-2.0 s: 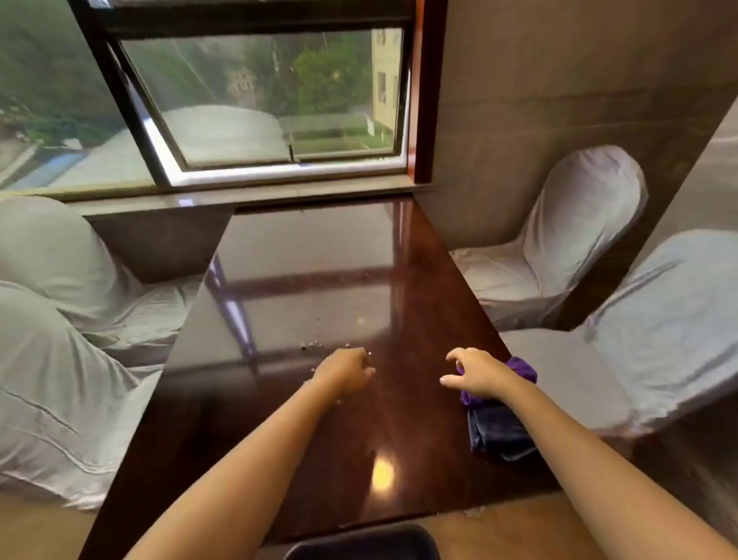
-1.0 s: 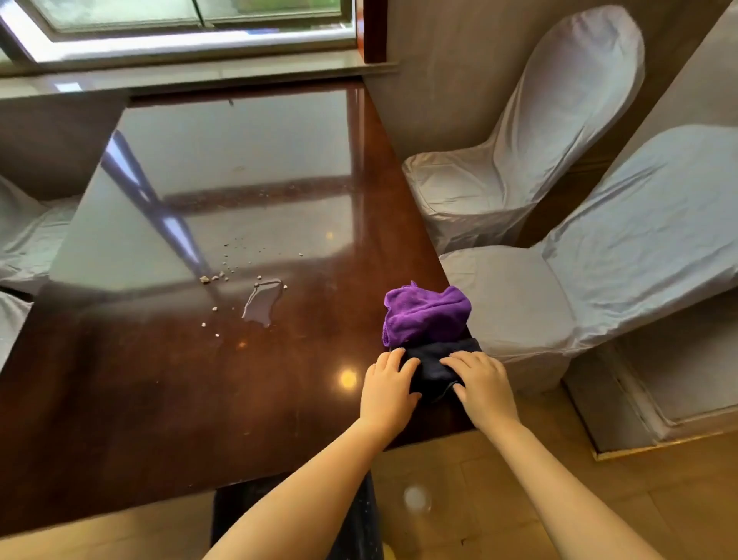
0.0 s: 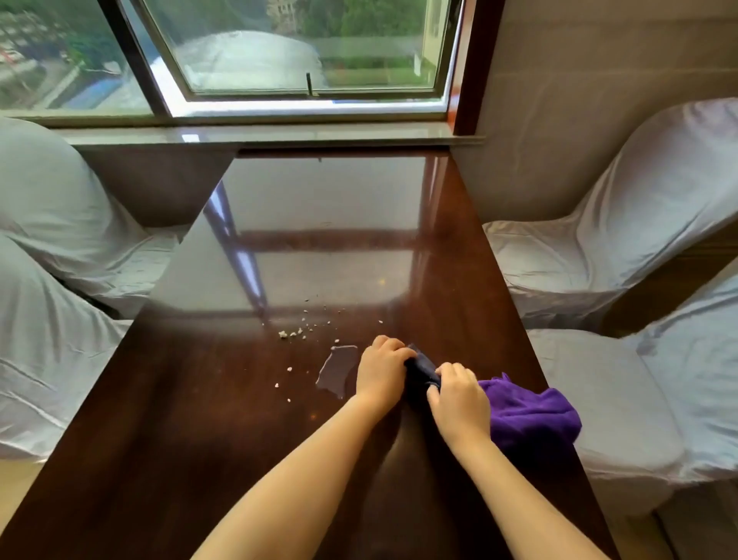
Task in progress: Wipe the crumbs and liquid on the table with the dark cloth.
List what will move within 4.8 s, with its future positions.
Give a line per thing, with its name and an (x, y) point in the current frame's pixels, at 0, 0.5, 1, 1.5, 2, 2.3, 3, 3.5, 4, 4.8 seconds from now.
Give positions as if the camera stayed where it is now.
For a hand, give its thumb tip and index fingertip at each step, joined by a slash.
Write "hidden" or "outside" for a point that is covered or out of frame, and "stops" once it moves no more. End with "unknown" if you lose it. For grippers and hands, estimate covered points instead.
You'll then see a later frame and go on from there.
dark blue cloth: (422, 372) (410, 378) (395, 310) (327, 306) (294, 337) (283, 375) (284, 453) (349, 352) (331, 372) (275, 490)
left hand: (399, 365)/(411, 351) (235, 379)/(223, 356) (236, 373)/(222, 349) (234, 373)/(221, 351) (232, 374)/(221, 349) (231, 376)/(221, 350) (223, 418)/(211, 389) (222, 418)/(209, 391) (223, 417)/(209, 391) (219, 461)/(207, 428)
right hand: (431, 380)/(437, 373) (402, 387)/(404, 357) (385, 314)/(398, 290) (316, 302)/(315, 280) (291, 337)/(276, 317) (282, 379)/(265, 357) (288, 458)/(267, 446) (359, 355)/(345, 336) (330, 380)/(321, 352) (284, 501)/(255, 477)

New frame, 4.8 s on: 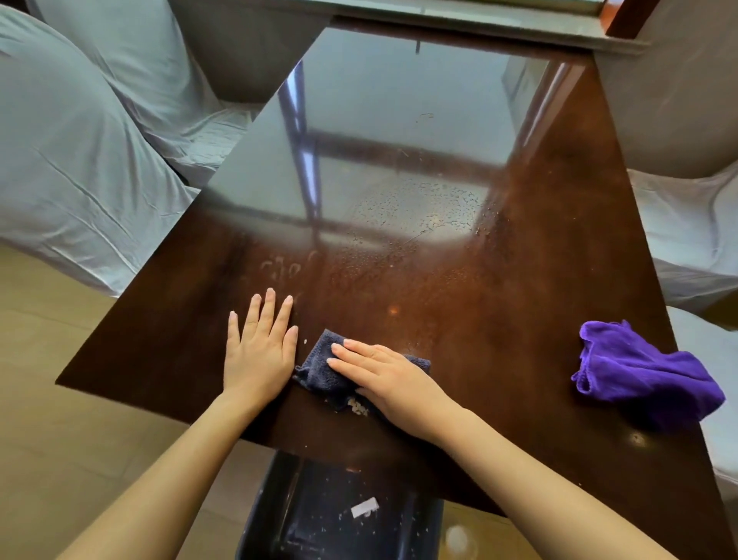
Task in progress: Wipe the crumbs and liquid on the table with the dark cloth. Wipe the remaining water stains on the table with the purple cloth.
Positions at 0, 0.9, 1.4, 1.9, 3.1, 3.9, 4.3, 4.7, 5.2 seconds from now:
dark blue cloth: (346, 369) (331, 344) (324, 368) (329, 483) (629, 472) (646, 483) stops
purple cloth: (646, 373) (646, 373) (646, 373) (646, 373) (646, 373) (607, 356) (564, 301) (500, 340) (516, 319)
left hand: (291, 327)/(283, 293) (264, 330)/(259, 297) (259, 332)/(254, 298) (259, 333)/(255, 300) (642, 485)/(629, 450) (607, 382)/(603, 351) (547, 285)/(554, 257) (463, 333)/(488, 316) (352, 250)/(351, 220)
right hand: (356, 382)/(330, 351) (351, 348)/(333, 318) (330, 387)/(308, 351) (328, 527)/(303, 488) (651, 492)/(631, 452) (660, 382)/(653, 352) (620, 290)/(604, 277) (525, 350)/(525, 335) (482, 323)/(502, 285)

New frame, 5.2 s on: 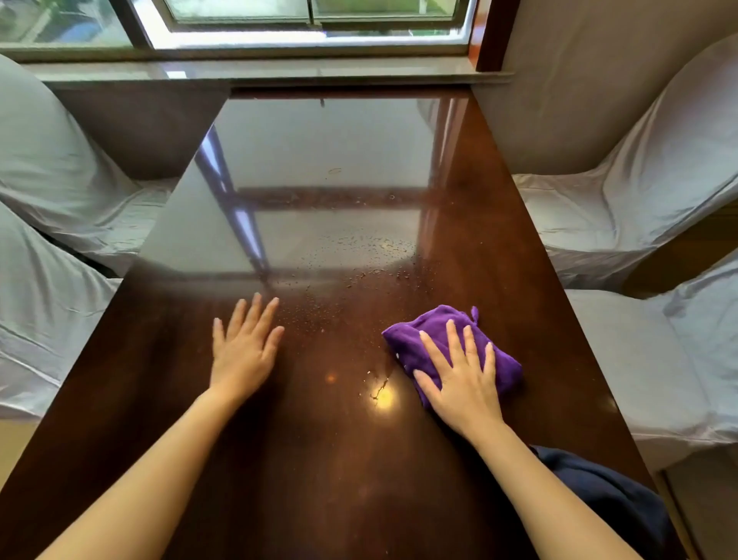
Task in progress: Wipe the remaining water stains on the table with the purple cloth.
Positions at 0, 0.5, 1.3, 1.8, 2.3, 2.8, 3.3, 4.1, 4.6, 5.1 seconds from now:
purple cloth: (450, 352) (434, 295) (349, 235) (318, 251) (377, 285) (345, 342) (299, 263) (289, 377) (322, 475) (356, 336)
left hand: (277, 327)/(271, 297) (255, 298)/(247, 273) (254, 298)/(245, 272) (255, 300)/(247, 274) (240, 333)/(230, 305) (233, 355)/(223, 324) (233, 355)/(221, 323) (196, 429)/(185, 389) (201, 436)/(183, 401) (200, 436)/(184, 399)
right hand: (416, 369)/(426, 328) (400, 301)/(414, 271) (318, 241)/(327, 220) (294, 261)/(296, 240) (348, 294)/(355, 270) (311, 363)/(316, 329) (266, 278)/(270, 254) (265, 419)/(254, 382) (295, 534)/(288, 480) (318, 357)/(324, 324)

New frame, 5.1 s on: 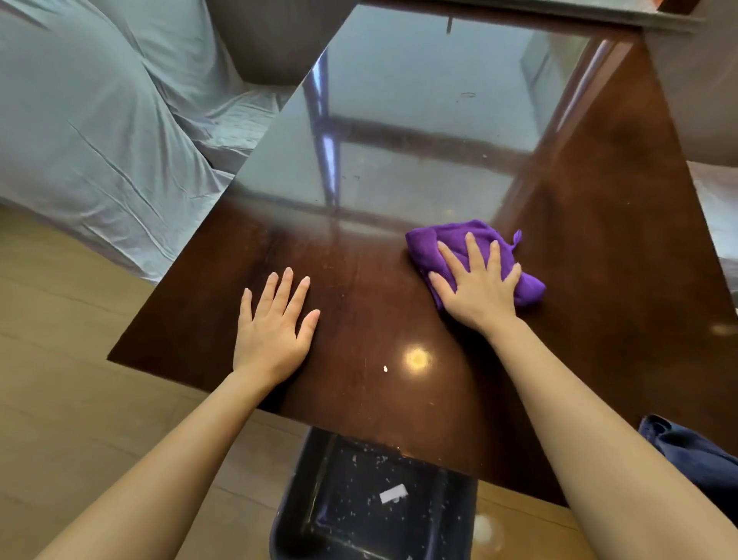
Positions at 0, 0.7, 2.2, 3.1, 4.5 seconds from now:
purple cloth: (473, 263) (373, 401) (383, 272) (435, 428) (453, 448)
left hand: (313, 311)/(300, 275) (313, 310)/(304, 275) (293, 328)/(288, 287) (295, 327)/(291, 289) (406, 480)/(444, 450)
right hand: (433, 272)/(443, 242) (337, 441)/(341, 390) (342, 272)/(361, 241) (407, 467)/(413, 412) (470, 483)/(457, 444)

